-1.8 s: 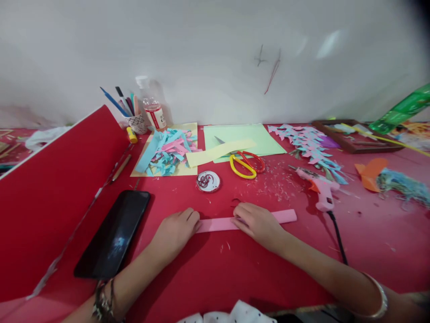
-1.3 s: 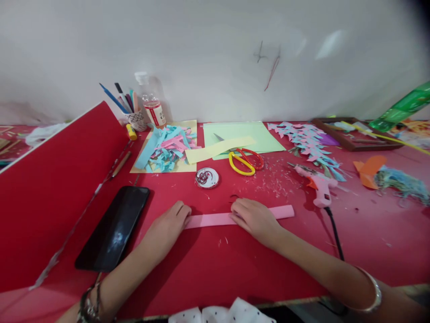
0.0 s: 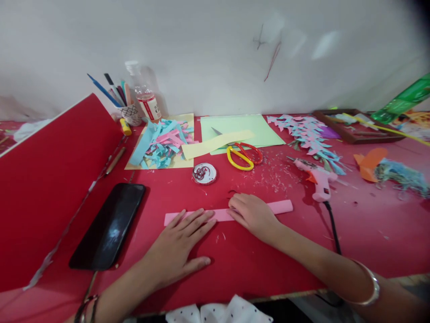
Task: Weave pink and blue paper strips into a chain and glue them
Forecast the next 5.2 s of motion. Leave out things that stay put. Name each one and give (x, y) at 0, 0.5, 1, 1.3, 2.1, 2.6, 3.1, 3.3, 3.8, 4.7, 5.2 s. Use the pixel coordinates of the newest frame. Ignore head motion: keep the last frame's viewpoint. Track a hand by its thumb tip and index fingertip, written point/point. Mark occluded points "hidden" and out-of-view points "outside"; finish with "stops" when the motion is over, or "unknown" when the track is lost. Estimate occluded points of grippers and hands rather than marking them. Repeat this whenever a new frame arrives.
left hand: (210, 259)/(218, 221) (194, 255)/(204, 218) (188, 255)/(198, 219) (190, 251)/(199, 219) (195, 219)/(189, 221) (188, 214)/(188, 213) (212, 259)/(218, 225) (193, 261)/(205, 227) (162, 256)/(178, 232) (206, 231)/(205, 211) (203, 216)/(210, 209)
right hand: (228, 210)/(232, 212) (236, 215)/(239, 211) (276, 210)/(280, 214) (283, 208)/(283, 208) (224, 216)/(231, 217) (225, 213)/(230, 216) (224, 213)/(229, 215) (224, 213)/(230, 215) (240, 218)/(246, 215) (244, 219)/(238, 210) (227, 221)/(222, 216)

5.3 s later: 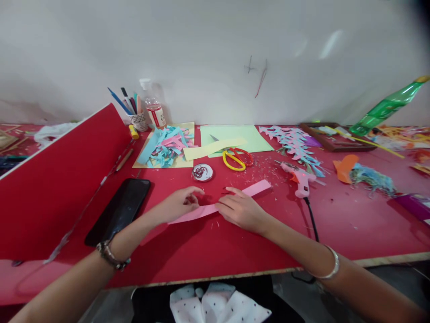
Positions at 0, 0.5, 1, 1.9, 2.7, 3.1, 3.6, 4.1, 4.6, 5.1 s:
pink paper strip: (214, 208) (211, 200) (211, 203) (214, 204) (216, 205) (215, 205) (214, 204) (211, 202) (208, 216) (206, 201)
left hand: (199, 204)/(203, 196) (206, 201)/(194, 212) (200, 202)/(183, 211) (188, 206)/(173, 216) (157, 199)/(152, 204) (210, 205)/(207, 208) (197, 202)/(190, 214) (190, 201)/(181, 213) (197, 210)/(190, 219) (167, 186)/(169, 181)
right hand: (222, 208)/(218, 208) (217, 197)/(216, 199) (227, 199)/(228, 203) (222, 200)/(220, 203) (247, 199)/(255, 207) (223, 205)/(226, 211) (236, 197)/(239, 205) (229, 199)/(225, 196) (217, 212)/(230, 223) (243, 199)/(251, 208)

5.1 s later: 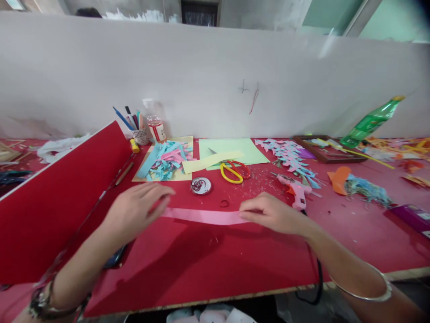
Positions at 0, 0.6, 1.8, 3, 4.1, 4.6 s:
pink paper strip: (205, 216) (214, 220) (206, 218) (219, 251) (233, 234) (210, 230)
left hand: (167, 201)/(169, 196) (210, 218)/(194, 229) (160, 212)/(156, 220) (223, 198)/(211, 204) (146, 199)/(132, 180) (210, 150)/(216, 161)
right hand: (241, 214)/(249, 223) (227, 214)/(228, 220) (243, 214)/(255, 226) (209, 180)/(215, 180) (226, 168)/(232, 176) (208, 162)/(213, 166)

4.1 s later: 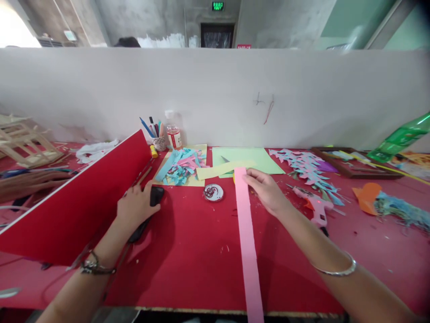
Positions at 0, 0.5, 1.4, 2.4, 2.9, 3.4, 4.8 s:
pink paper strip: (247, 242) (224, 236) (203, 217) (205, 217) (215, 204) (210, 203) (215, 201)
left hand: (164, 200)/(153, 181) (226, 159)/(231, 169) (244, 182)/(242, 172) (232, 162)/(234, 175) (221, 161)/(220, 174) (224, 155)/(219, 170) (222, 160)/(215, 174)
right hand: (242, 176)/(247, 184) (224, 169)/(229, 174) (225, 169)/(226, 173) (232, 157)/(234, 167) (230, 161)/(235, 170) (226, 161)/(232, 173) (225, 160)/(228, 170)

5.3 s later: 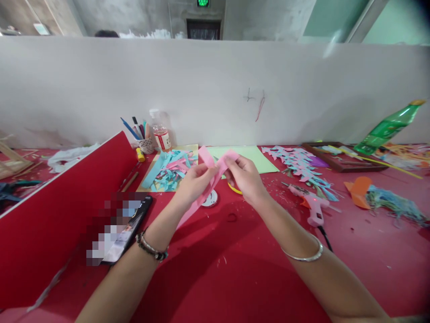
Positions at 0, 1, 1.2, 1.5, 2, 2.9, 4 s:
pink paper strip: (197, 205) (205, 190) (206, 187) (206, 191) (204, 191) (210, 187) (209, 185)
right hand: (225, 157)/(226, 170) (217, 164)/(223, 179) (221, 161)/(225, 176) (217, 165)/(223, 179) (217, 163)/(224, 180) (221, 161)/(224, 174) (220, 164)/(226, 176)

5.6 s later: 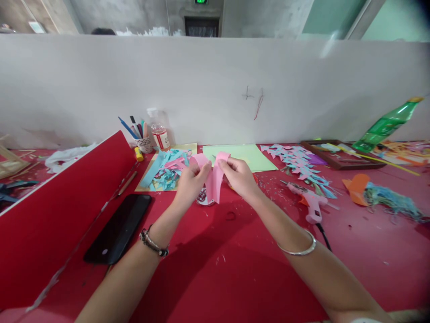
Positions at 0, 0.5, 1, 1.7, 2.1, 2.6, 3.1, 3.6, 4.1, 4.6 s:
pink paper strip: (208, 177) (202, 164) (201, 162) (194, 154) (187, 145) (214, 212) (220, 219) (225, 216) (234, 245) (230, 241)
pink paper strip: hidden hidden hidden (226, 158) (239, 150) (232, 111) (225, 152) (224, 161) stops
left hand: (212, 163)/(203, 180) (210, 162)/(201, 179) (210, 163)/(202, 180) (203, 158)/(206, 171) (192, 148)/(197, 155) (210, 215)/(200, 221) (213, 221)/(209, 229) (217, 216)/(213, 228) (208, 246)/(212, 244) (210, 251)/(207, 252)
right hand: (219, 160)/(228, 174) (219, 161)/(229, 174) (218, 162)/(227, 175) (221, 160)/(226, 174) (233, 155)/(232, 154) (234, 123)/(230, 120) (230, 168)/(231, 163) (239, 214)/(236, 215) (238, 247)/(240, 252) (224, 251)/(222, 250)

